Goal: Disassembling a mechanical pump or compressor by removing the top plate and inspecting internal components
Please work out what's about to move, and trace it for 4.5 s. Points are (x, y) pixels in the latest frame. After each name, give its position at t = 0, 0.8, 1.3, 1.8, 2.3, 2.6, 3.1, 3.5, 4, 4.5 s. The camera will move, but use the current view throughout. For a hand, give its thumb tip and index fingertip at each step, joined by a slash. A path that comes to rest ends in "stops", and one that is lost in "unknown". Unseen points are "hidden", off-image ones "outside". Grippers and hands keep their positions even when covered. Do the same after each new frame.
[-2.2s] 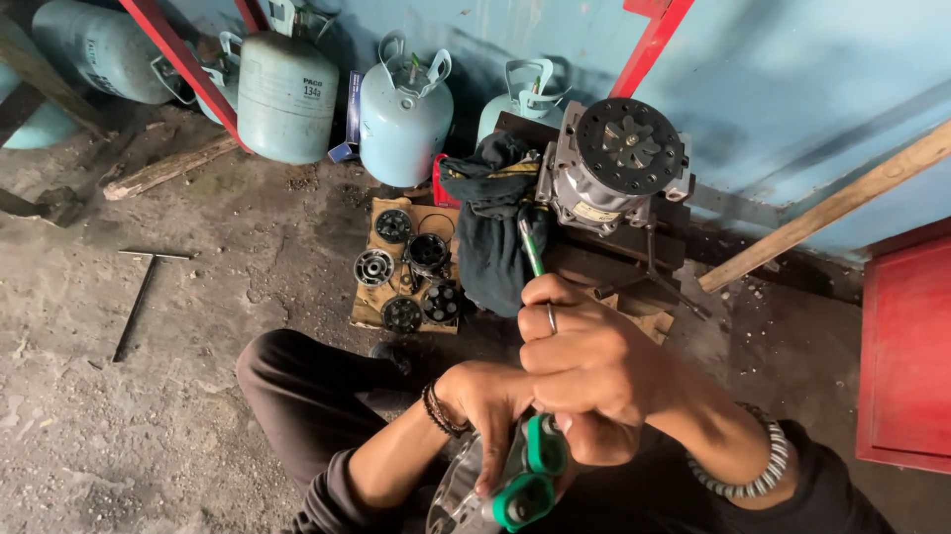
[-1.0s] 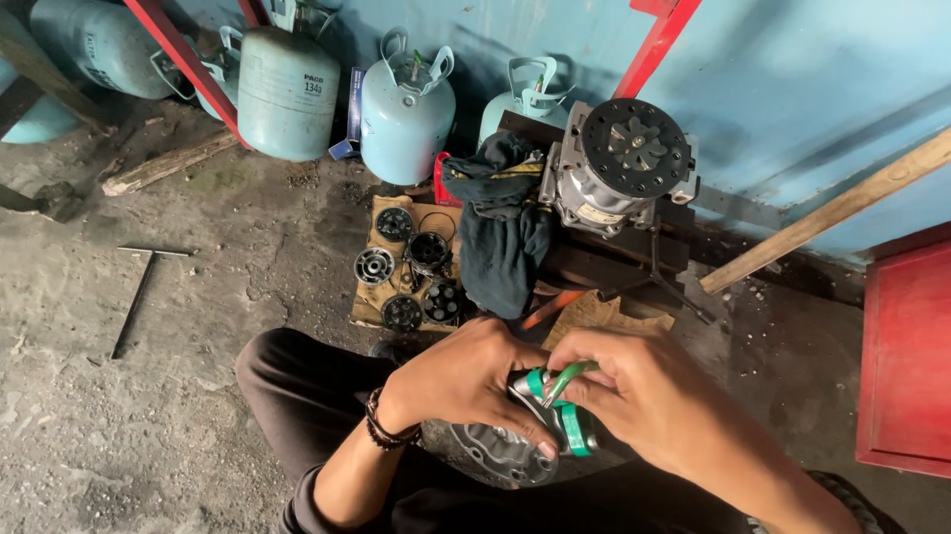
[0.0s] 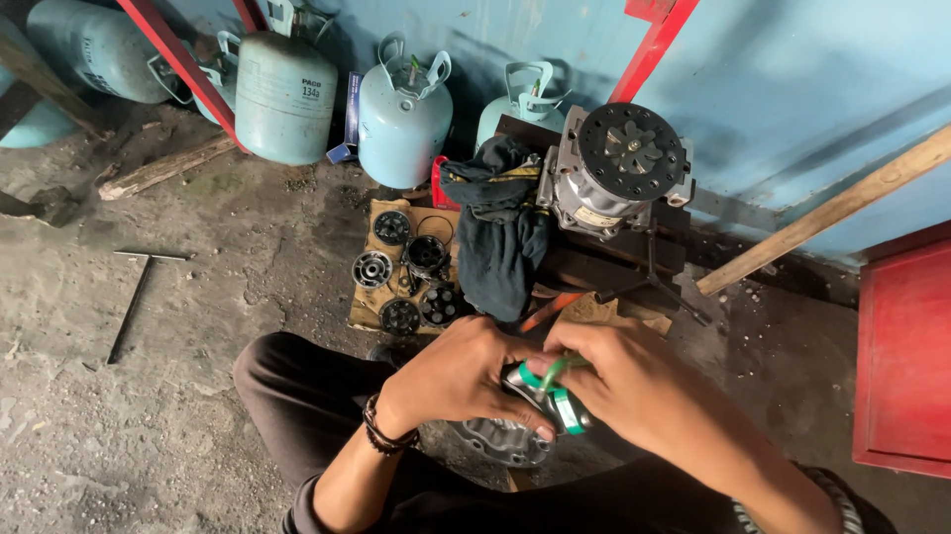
silver compressor cover with green port caps: (513, 427) (520, 402) (529, 349) (535, 341) (535, 389) (540, 433) (546, 429) (542, 404) (550, 399) (559, 399)
green L-shaped socket wrench: (571, 363) (579, 342) (612, 380) (620, 391) (565, 342) (556, 289) (649, 313) (674, 346) (646, 402) (643, 423)
left hand: (548, 437)/(527, 385) (551, 409)/(524, 369) (554, 366)/(537, 310) (550, 346)/(527, 303) (565, 406)/(556, 349) (562, 455)/(525, 412) (569, 468)/(579, 414) (572, 421)/(565, 371) (562, 401)/(552, 374) (565, 402)/(558, 380)
right hand: (563, 378)/(553, 369) (563, 364)/(557, 336) (582, 344)/(594, 375) (571, 345)/(575, 366) (612, 340)/(566, 330) (570, 347)/(562, 342) (630, 305)/(639, 302) (662, 355)/(652, 338) (620, 433)/(624, 388) (586, 447)/(610, 395)

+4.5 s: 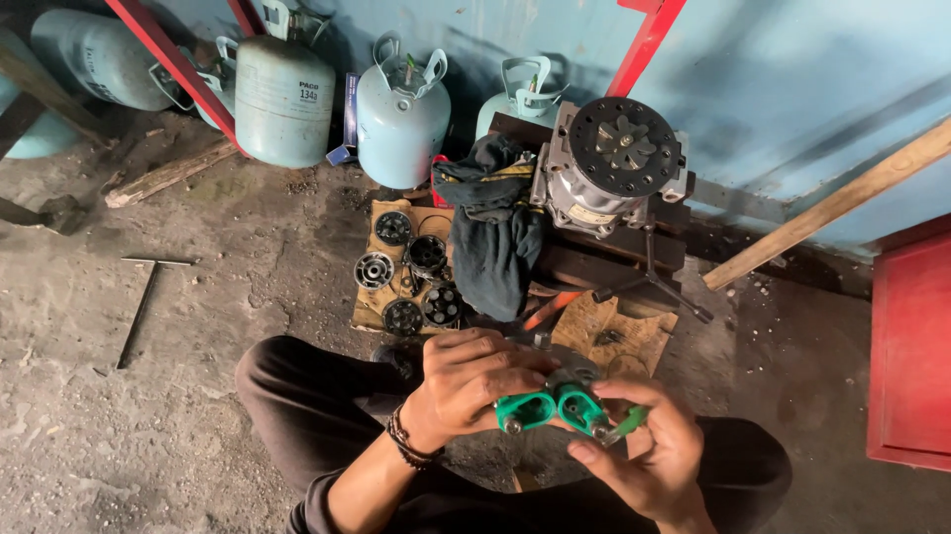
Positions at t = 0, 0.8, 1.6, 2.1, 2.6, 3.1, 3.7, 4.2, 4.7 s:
silver compressor cover with green port caps: (547, 398) (545, 380) (532, 379) (454, 378) (427, 389) (425, 393) (431, 390) (444, 380) (407, 353)
green L-shaped socket wrench: (633, 420) (648, 400) (625, 386) (597, 377) (679, 226) (656, 236) (655, 250) (662, 240) (655, 238)
left hand: (550, 400)/(542, 379) (562, 395)/(527, 350) (525, 371)/(517, 308) (417, 358)/(435, 363) (389, 359)/(404, 376) (385, 363)/(407, 365) (390, 365)/(405, 382) (405, 355)/(424, 361) (396, 355)/(391, 345)
right hand: (576, 445)/(599, 392) (586, 403)/(605, 375) (571, 393)/(571, 370) (594, 354)/(575, 347) (670, 212)/(679, 193) (652, 216)/(661, 201) (651, 212)/(667, 199) (682, 221)/(685, 200) (507, 276)/(527, 263)

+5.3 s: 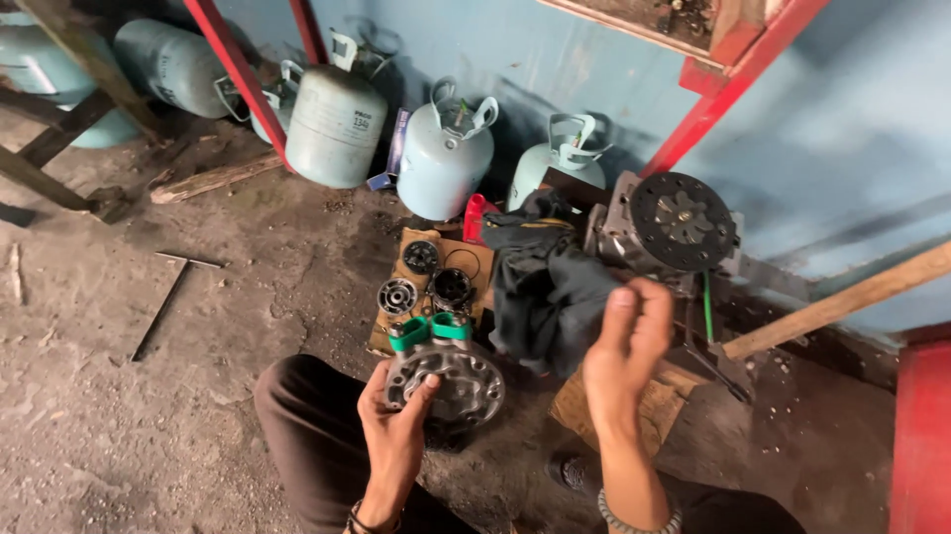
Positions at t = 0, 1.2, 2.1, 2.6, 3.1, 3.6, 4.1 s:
silver compressor cover with green port caps: (443, 384) (484, 351) (490, 384) (497, 385) (497, 404) (501, 411) (510, 421)
dark gray rag with yellow print: (542, 289) (603, 313) (533, 284) (533, 282) (527, 293) (534, 296) (540, 300)
left hand: (438, 382)/(425, 358) (478, 359)/(463, 334) (505, 394)/(483, 371) (505, 396)/(481, 373) (510, 413)/(484, 390) (500, 414)/(492, 388) (509, 422)/(503, 396)
right hand: (621, 296)/(621, 287) (683, 347)/(729, 306) (540, 374)/(534, 364) (541, 377)/(539, 365) (564, 382)/(560, 369) (559, 388)/(558, 373) (578, 406)/(563, 399)

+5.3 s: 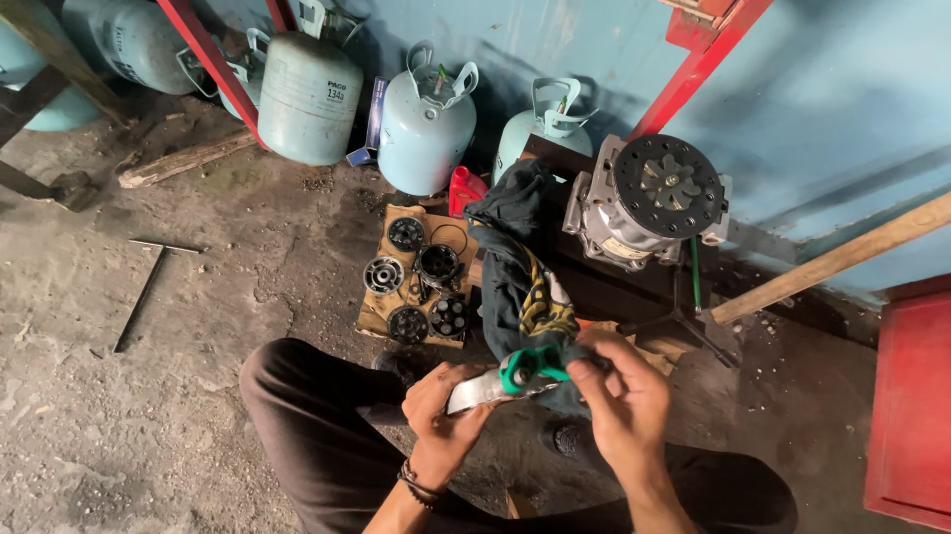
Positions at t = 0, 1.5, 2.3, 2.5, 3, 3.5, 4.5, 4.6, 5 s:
silver compressor cover with green port caps: (498, 386) (507, 382) (501, 374) (503, 373) (521, 400) (521, 391) (528, 417) (529, 417) (535, 430)
dark gray rag with yellow print: (523, 282) (523, 268) (522, 258) (516, 258) (517, 265) (516, 262) (526, 285) (527, 286) (517, 277)
left hand: (502, 394)/(481, 367) (507, 397)/(481, 364) (506, 379)/(480, 351) (500, 377)/(477, 345) (518, 397)/(501, 361) (524, 396)/(498, 360) (523, 421)/(512, 383) (524, 418)/(513, 381) (534, 427)/(524, 394)
right hand: (571, 371)/(570, 345) (565, 359)/(567, 358) (573, 375)/(540, 350) (585, 359)/(562, 341) (594, 358)/(574, 338) (569, 394)/(552, 335) (592, 459)/(572, 395) (609, 452)/(571, 405) (641, 460)/(547, 370)

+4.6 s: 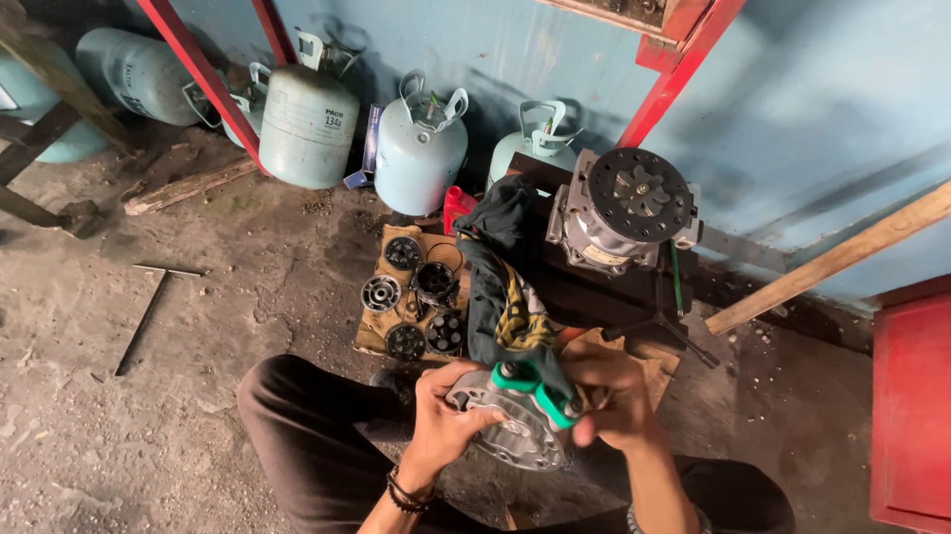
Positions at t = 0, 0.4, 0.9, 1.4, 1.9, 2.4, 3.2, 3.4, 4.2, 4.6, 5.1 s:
silver compressor cover with green port caps: (514, 417) (520, 429) (514, 435) (506, 441) (510, 445) (510, 445) (519, 448) (519, 451) (512, 427) (509, 429) (509, 445)
dark gray rag with yellow print: (505, 289) (496, 281) (501, 284) (500, 277) (501, 287) (502, 283) (492, 290) (493, 290) (480, 279) (492, 291) (483, 290)
left hand: (508, 418)/(498, 383) (518, 426)/(508, 395) (512, 429)/(503, 398) (508, 427)/(503, 397) (511, 432)/(507, 400) (511, 434)/(507, 403) (521, 432)/(513, 406) (522, 436)/(517, 401) (508, 415)/(501, 379) (508, 412)/(505, 381) (506, 420)/(499, 373)
right hand: (583, 441)/(550, 401) (611, 448)/(528, 369) (568, 393)/(551, 378) (563, 375)/(545, 370) (575, 378)/(556, 373) (573, 396)/(542, 384) (555, 406)/(546, 387) (561, 409)/(548, 395) (546, 351)/(527, 347) (595, 355)/(580, 356) (595, 390)/(550, 396)

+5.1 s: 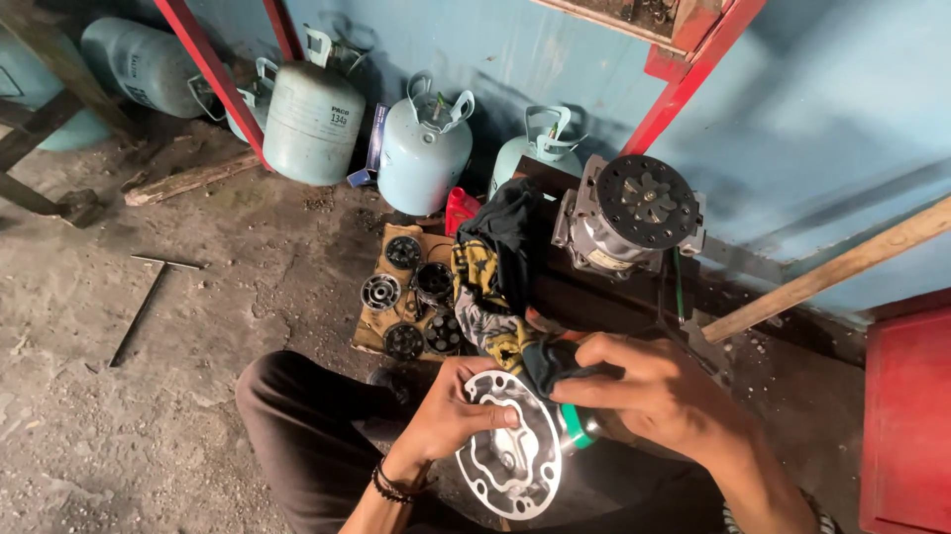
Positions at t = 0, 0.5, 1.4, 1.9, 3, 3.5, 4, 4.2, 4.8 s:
silver compressor cover with green port caps: (513, 442) (515, 443) (518, 422) (499, 400) (530, 359) (521, 343) (521, 352) (526, 361) (529, 373)
dark gray rag with yellow print: (495, 286) (497, 286) (488, 282) (496, 277) (500, 263) (505, 254) (506, 258) (507, 260) (511, 267)
left hand: (511, 417)/(505, 371) (512, 424)/(504, 376) (514, 430)/(502, 396) (491, 385)/(499, 370) (519, 353)/(523, 350) (514, 354)/(512, 351) (516, 357)/(518, 345) (518, 371)/(516, 350) (525, 377)/(530, 354)
right hand: (604, 389)/(560, 393) (615, 364)/(594, 355) (557, 389)/(535, 385) (557, 415)/(550, 377) (593, 365)/(594, 357) (585, 380)/(574, 365) (580, 373)/(581, 348) (581, 376)/(585, 350) (593, 382)/(606, 366)

